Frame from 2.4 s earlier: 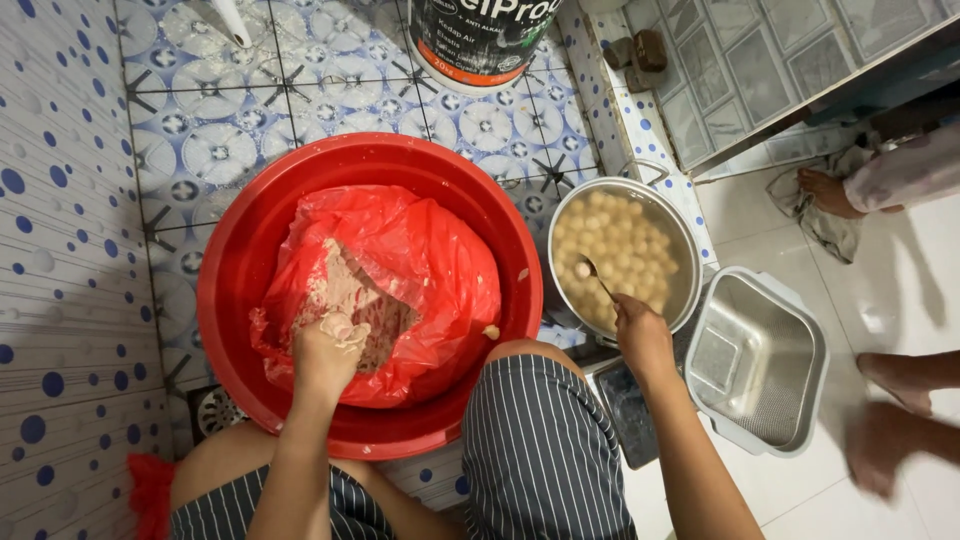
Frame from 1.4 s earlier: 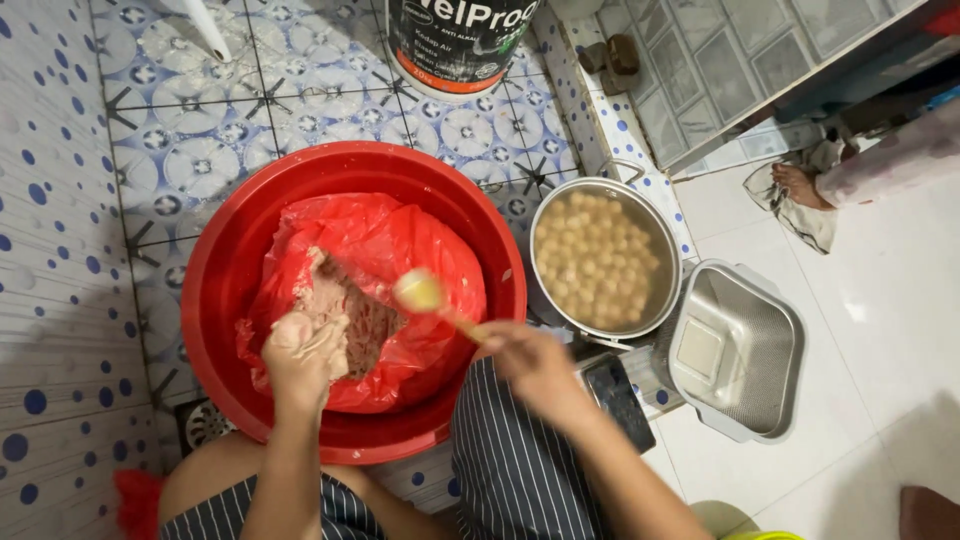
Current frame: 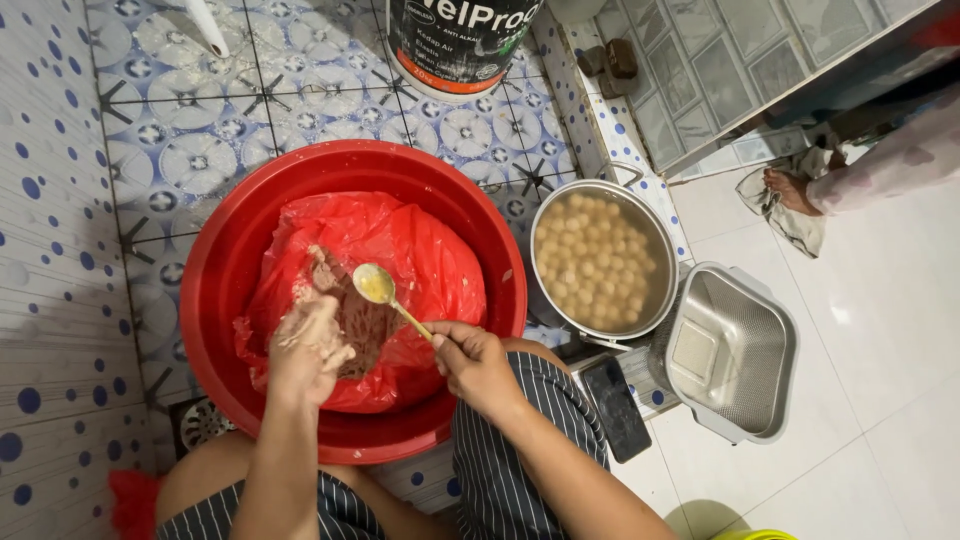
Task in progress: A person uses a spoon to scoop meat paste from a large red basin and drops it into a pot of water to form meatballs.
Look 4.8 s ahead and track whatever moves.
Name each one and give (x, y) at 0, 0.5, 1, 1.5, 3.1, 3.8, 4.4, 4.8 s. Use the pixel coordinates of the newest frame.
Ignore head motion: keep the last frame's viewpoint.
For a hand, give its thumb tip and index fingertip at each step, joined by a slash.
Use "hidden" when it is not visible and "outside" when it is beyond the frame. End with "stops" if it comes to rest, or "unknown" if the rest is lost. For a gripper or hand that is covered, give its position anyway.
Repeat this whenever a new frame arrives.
gold metal spoon: (398, 306) (410, 288) (410, 289) (409, 287) hidden (388, 325) (394, 347) (535, 300)
pale meatball: hidden (331, 319) (329, 321) hidden hidden (346, 323) (362, 330) (517, 274)
left hand: (332, 297)/(318, 318) (367, 321)/(355, 330) (380, 322)/(366, 314) (345, 326)/(346, 332) (351, 340)/(382, 321) (397, 324)/(387, 306) (373, 332)/(364, 335) (362, 337)/(353, 342)
right hand: (438, 338)/(422, 330) (444, 324)/(430, 313) (444, 323)/(431, 310) (443, 323)/(431, 310) (461, 363)/(433, 325) (448, 375)/(430, 348) (442, 374)/(416, 369) (572, 337)/(560, 328)

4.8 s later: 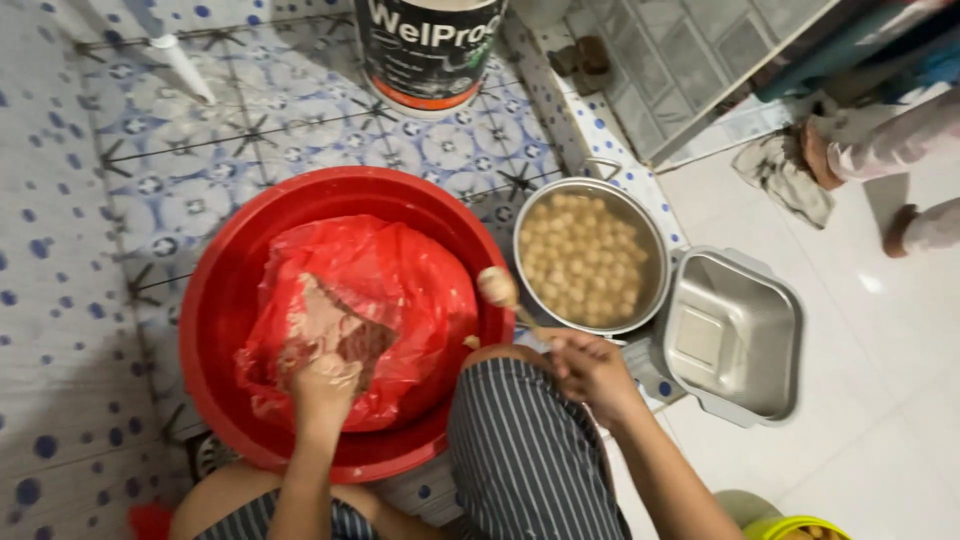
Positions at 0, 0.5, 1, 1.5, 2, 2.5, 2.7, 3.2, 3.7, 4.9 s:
gold metal spoon: (518, 310) (656, 296) (602, 287) (369, 359) (345, 396) (345, 389) (354, 341) (332, 364) (322, 394) (353, 366)
left hand: (360, 362)/(353, 368) (353, 372)/(341, 376) (359, 365)/(330, 340) (278, 347)/(294, 371) (257, 339)/(267, 325) (264, 347)/(303, 319) (263, 352)/(298, 324) (289, 348)/(293, 331) (281, 350)/(297, 323) (229, 362)/(294, 325)
right hand: (556, 344)/(545, 336) (669, 327)/(661, 314) (622, 319)/(616, 307) (417, 397)/(401, 373) (388, 435)/(370, 409) (424, 418)/(368, 399) (430, 377)/(385, 353) (411, 392)/(367, 371) (408, 420)/(358, 401) (418, 393)/(395, 404)

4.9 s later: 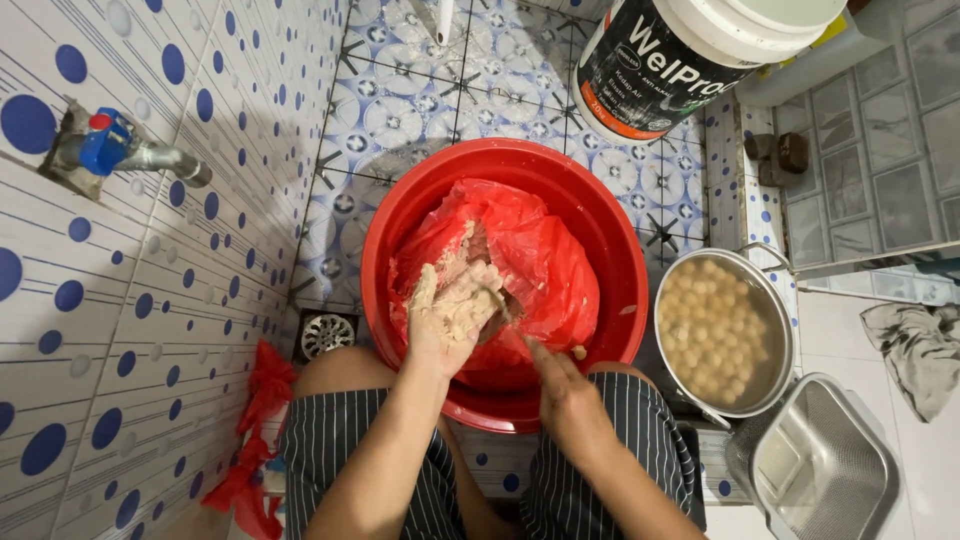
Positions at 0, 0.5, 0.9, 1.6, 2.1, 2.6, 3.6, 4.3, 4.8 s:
gold metal spoon: (513, 322) (501, 344) (500, 340) (526, 348) (545, 331) (562, 287) stops
left hand: (431, 268)/(479, 264) (424, 270)/(490, 261) (434, 272)/(500, 271) (502, 292)/(516, 337) (490, 288)/(508, 317) (508, 309)/(494, 297) (507, 317)/(493, 318) (518, 323)/(508, 304) (509, 322)/(494, 321)
right hand: (560, 374)/(536, 373) (538, 388)/(519, 378) (524, 389)/(512, 359) (590, 383)/(562, 356) (608, 369)/(583, 343) (591, 336)/(581, 314) stops

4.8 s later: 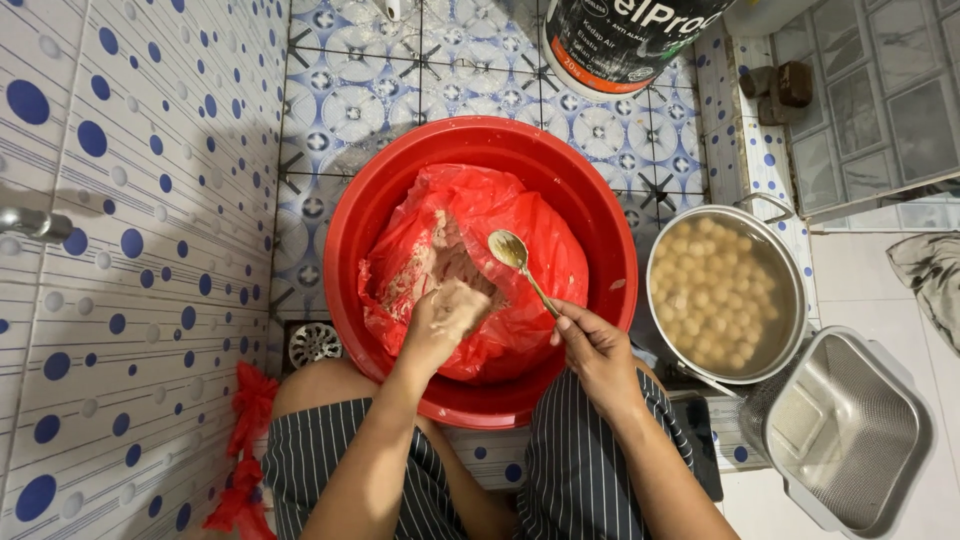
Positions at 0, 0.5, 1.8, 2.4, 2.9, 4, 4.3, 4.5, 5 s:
gold metal spoon: (526, 274) (526, 274) (493, 326) (514, 335) (737, 301) (792, 275) (680, 270) (548, 308) (472, 393)
pale meatball: (454, 302) (456, 304) (452, 312) (491, 309) (730, 272) hidden hidden hidden hidden
left hand: (482, 315)/(467, 315) (491, 320)/(474, 306) (495, 319)/(486, 300) (465, 315)/(459, 324) (474, 301)/(459, 294) (460, 293)/(450, 283) (439, 276)/(455, 268) (417, 277)/(478, 268) (364, 289)/(454, 258)
right hand: (561, 322)/(550, 300) (561, 322)/(549, 301) (539, 381)/(525, 347) (562, 378)/(541, 365) (750, 339)/(743, 331) (794, 316)/(789, 296) (701, 318)/(692, 313) (589, 355)/(578, 334) (526, 439)/(504, 410)

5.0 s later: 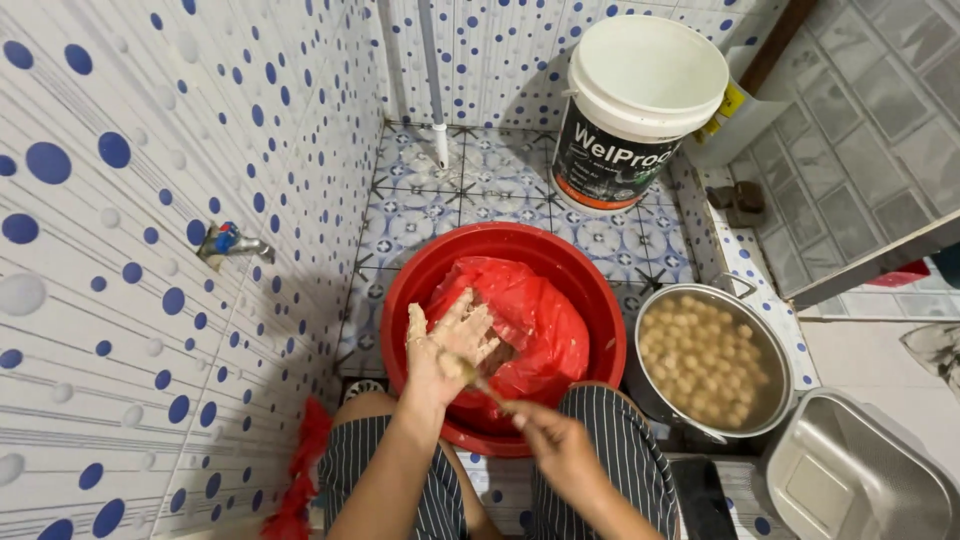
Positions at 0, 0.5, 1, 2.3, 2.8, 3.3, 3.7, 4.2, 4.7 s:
gold metal spoon: (480, 384) (493, 367) (507, 346) (695, 506) (687, 502) (543, 364) (509, 345) (510, 347) (491, 348)
left hand: (411, 303)/(471, 293) (417, 305)/(449, 297) (464, 376)/(483, 345) (471, 355)/(474, 316) (486, 356)/(485, 328) (507, 373)/(501, 342) (474, 376)/(486, 381) (485, 375)/(503, 392) (470, 364)/(470, 382)
right hand: (519, 420)/(504, 400) (520, 394)/(506, 384) (529, 367)/(520, 365) outside/(711, 538) outside/(699, 532) (575, 405)/(566, 386) (548, 376)/(540, 363) (549, 367)/(538, 357) (534, 375)/(520, 364)

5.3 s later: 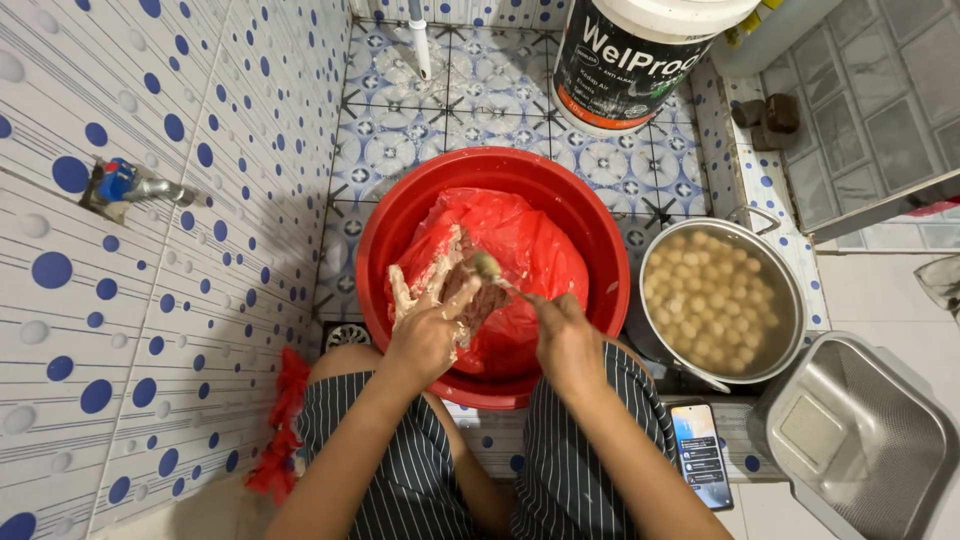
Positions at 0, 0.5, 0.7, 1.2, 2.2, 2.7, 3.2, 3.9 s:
gold metal spoon: (506, 285) (494, 290) (478, 320) (492, 322) (500, 318) (513, 317) (507, 326) (516, 314)
left hand: (453, 327)/(462, 341) (462, 335)/(471, 348) (455, 335)/(470, 347) (463, 337)/(474, 337) (461, 307)/(475, 278) (468, 308)/(449, 240) (478, 310)/(447, 238) (488, 302)/(421, 236)
right hand: (540, 318)/(528, 305) (516, 333)/(503, 315) (506, 362)/(490, 340) (525, 356)/(506, 355) (532, 360)/(516, 344) (540, 365)/(523, 344) (542, 376)/(515, 362) (547, 367)/(525, 342)

